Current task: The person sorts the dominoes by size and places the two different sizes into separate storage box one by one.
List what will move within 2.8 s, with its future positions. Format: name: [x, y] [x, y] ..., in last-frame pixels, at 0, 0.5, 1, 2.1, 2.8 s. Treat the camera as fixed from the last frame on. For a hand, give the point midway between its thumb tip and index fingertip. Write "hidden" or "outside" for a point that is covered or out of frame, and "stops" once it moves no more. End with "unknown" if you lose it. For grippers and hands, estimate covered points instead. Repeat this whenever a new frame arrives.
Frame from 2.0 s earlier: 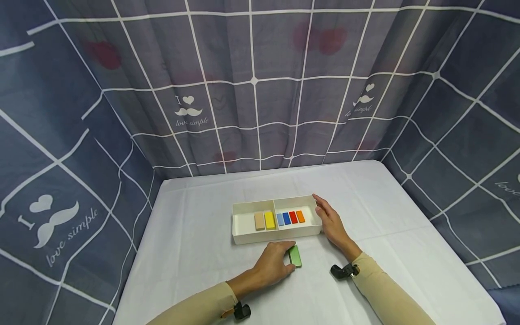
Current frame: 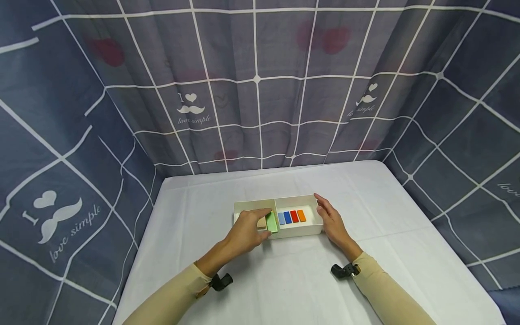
large green domino: [272, 222] [258, 216] [250, 217] [252, 223] [251, 222]
left hand: [270, 223] [255, 216] [249, 218] [248, 226] [249, 223]

